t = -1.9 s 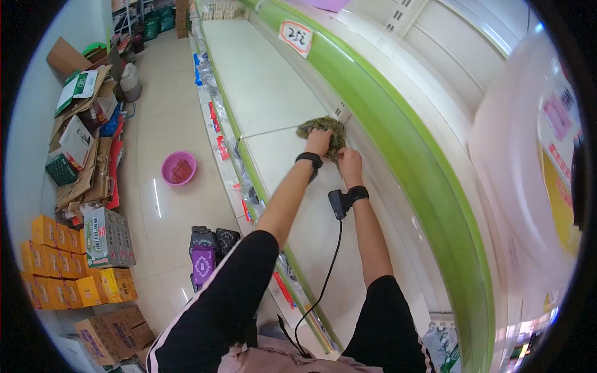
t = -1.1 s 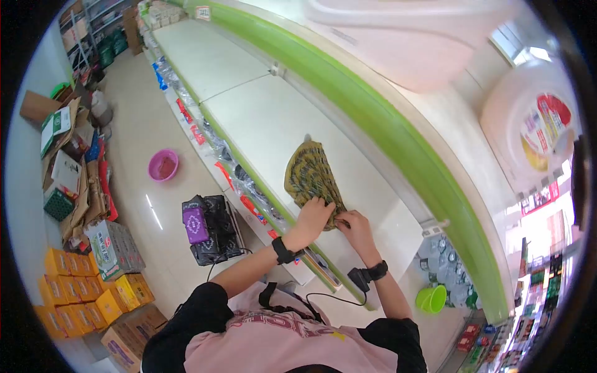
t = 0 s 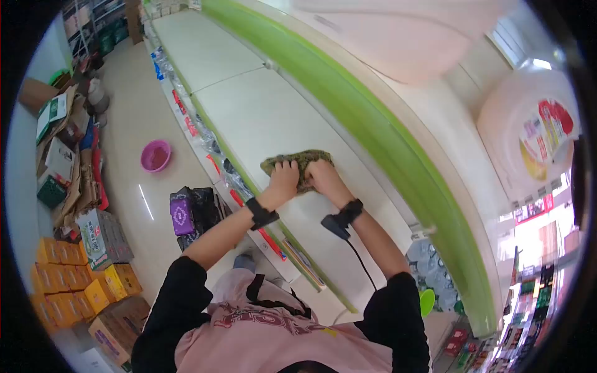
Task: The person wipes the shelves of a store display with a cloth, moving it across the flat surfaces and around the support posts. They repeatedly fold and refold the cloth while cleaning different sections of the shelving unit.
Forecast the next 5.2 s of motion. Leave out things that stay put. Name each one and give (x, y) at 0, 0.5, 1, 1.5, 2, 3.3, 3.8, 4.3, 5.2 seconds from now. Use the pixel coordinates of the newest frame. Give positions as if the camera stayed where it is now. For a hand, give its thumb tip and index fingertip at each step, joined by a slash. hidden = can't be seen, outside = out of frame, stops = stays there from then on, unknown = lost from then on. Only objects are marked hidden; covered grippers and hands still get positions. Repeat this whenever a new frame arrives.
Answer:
olive green patterned cloth: (298, 164) (267, 100) (271, 79) (275, 114) (276, 97) (268, 90) (273, 88) (273, 74) (281, 106)
left hand: (290, 184)/(289, 169) (260, 107)/(257, 100) (272, 82)/(275, 78) (271, 140)/(280, 131) (279, 104)/(278, 98) (263, 112)/(269, 101) (269, 104)/(269, 91) (280, 82)/(280, 75) (270, 125)/(279, 116)
right hand: (310, 179)/(309, 177) (274, 115)/(270, 103) (279, 90)/(276, 87) (286, 148)/(287, 147) (284, 108)/(286, 108) (277, 117)/(277, 114) (275, 108)/(275, 104) (280, 86)/(281, 86) (289, 135)/(287, 130)

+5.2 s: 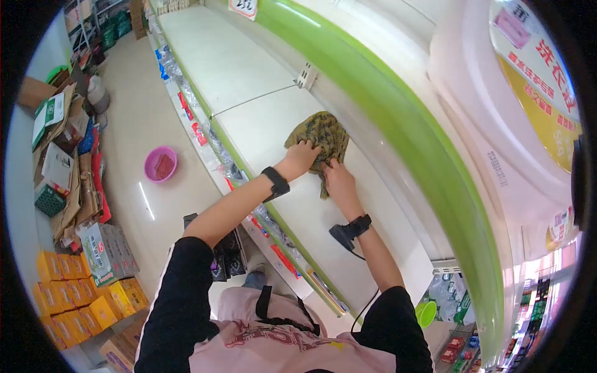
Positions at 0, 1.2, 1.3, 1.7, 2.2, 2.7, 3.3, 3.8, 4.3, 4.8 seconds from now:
olive green patterned cloth: (320, 139) (308, 97) (309, 102) (308, 140) (287, 142) (256, 105) (261, 124) (263, 120) (258, 104) (300, 158)
left hand: (306, 161)/(316, 150) (313, 105)/(311, 101) (313, 106)/(314, 101) (292, 162)/(301, 149) (266, 161)/(265, 150) (240, 107)/(238, 97) (247, 146)/(249, 140) (247, 138)/(248, 127) (246, 108)/(246, 100) (294, 181)/(299, 171)
right hand: (329, 175)/(325, 167) (321, 120)/(321, 119) (322, 125)/(321, 123) (320, 174)/(319, 171) (282, 172)/(280, 168) (251, 112)/(253, 115) (268, 159)/(268, 158) (268, 148)/(268, 147) (259, 117)/(260, 120) (314, 205)/(313, 202)

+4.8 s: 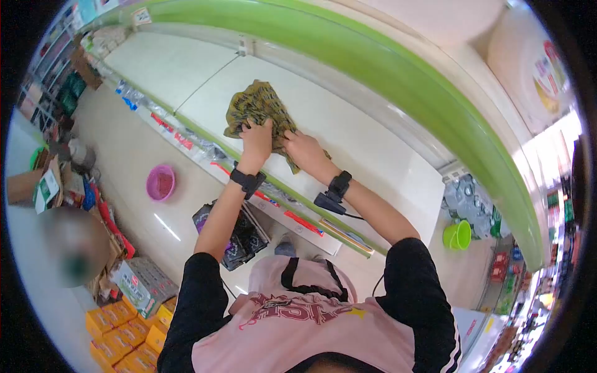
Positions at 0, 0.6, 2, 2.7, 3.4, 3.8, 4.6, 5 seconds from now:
olive green patterned cloth: (258, 112) (389, 184) hidden hidden hidden hidden (355, 149) (405, 216)
left hand: (264, 135)/(264, 125) (382, 206)/(392, 194) (295, 111)/(299, 100) (364, 123)/(368, 112) (416, 168)/(422, 158) (367, 134)/(373, 122) (345, 147)/(346, 138) (384, 241)/(393, 232)
right hand: (287, 148)/(286, 146) (400, 231)/(398, 220) (347, 121)/(347, 121) (388, 140)/(387, 136) (423, 180)/(424, 170) (381, 144)/(382, 139) (377, 175)/(374, 169) (413, 261)/(409, 252)

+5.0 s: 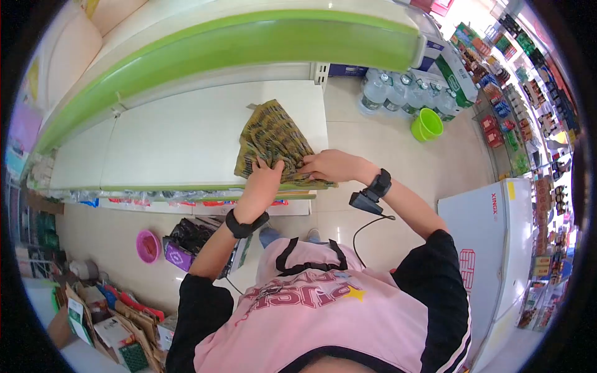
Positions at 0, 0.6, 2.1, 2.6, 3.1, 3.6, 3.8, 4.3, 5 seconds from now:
olive green patterned cloth: (273, 142) (238, 134) (258, 135) (278, 136) (286, 117) (292, 101) (298, 106) (337, 71) outside
left hand: (272, 176)/(276, 164) (208, 161)/(209, 156) (263, 167)/(256, 162) (278, 171)/(275, 164) (288, 112)/(284, 107) (303, 126)/(297, 116) (312, 135)/(305, 127) (323, 70)/(321, 74) (338, 7)/(329, 4)
right hand: (314, 178)/(305, 172) (239, 153)/(240, 152) (299, 152)/(290, 146) (319, 152)/(310, 145) (326, 97)/(321, 91) (330, 112)/(325, 103) (334, 119)/(329, 112) (348, 67)/(344, 57) outside

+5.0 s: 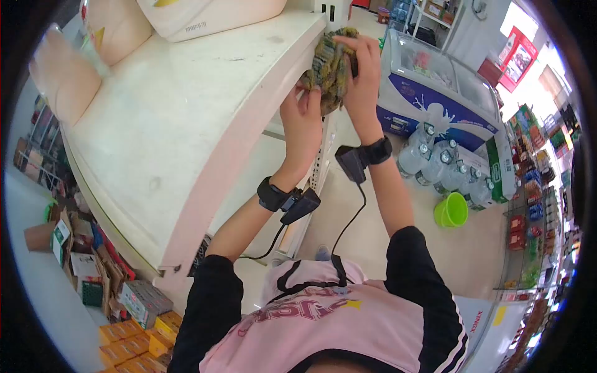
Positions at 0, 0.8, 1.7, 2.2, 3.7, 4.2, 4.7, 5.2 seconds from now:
olive green patterned cloth: (331, 67) (323, 97) (318, 132) (318, 109) (319, 143) (319, 154) (296, 220) (316, 231)
left hand: (313, 85)/(308, 77) (304, 94)/(299, 98) (316, 143)/(310, 142) (307, 109)/(299, 101) (314, 151)/(308, 150) (322, 164)/(318, 159) (287, 240)/(283, 242) (302, 233)/(299, 232)
right hand: (347, 59)/(340, 39) (333, 87)/(330, 72) (325, 134)/(321, 124) (332, 109)/(330, 98) (327, 149)/(327, 141) (329, 165)/(328, 153) (297, 234)/(295, 226) (324, 225)/(319, 220)

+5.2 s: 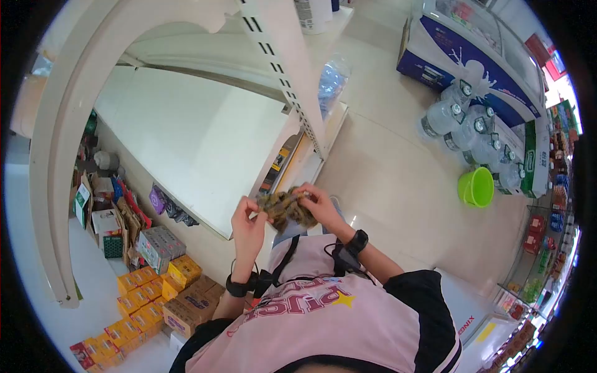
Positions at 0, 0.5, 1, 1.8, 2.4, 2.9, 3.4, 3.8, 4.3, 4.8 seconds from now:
olive green patterned cloth: (285, 209) (285, 141) (288, 137) (289, 126) (294, 126) (296, 109) (300, 122) (317, 138) (319, 131) (271, 83)
left hand: (264, 213)/(258, 212) (268, 148)/(261, 148) (274, 150)/(265, 152) (278, 137)/(269, 144) (280, 147)/(276, 155) (289, 119)/(287, 110) (310, 143)/(304, 138) (308, 146)/(304, 147) (314, 137)/(310, 136) (272, 90)/(264, 82)
right hand: (299, 201)/(293, 193) (298, 145)/(297, 134) (298, 132)/(298, 120) (300, 122)/(300, 113) (310, 126)/(307, 112) (302, 128)/(306, 116) (313, 151)/(316, 144) (339, 152)/(344, 142) (341, 140)/(342, 130) (301, 96)/(290, 78)

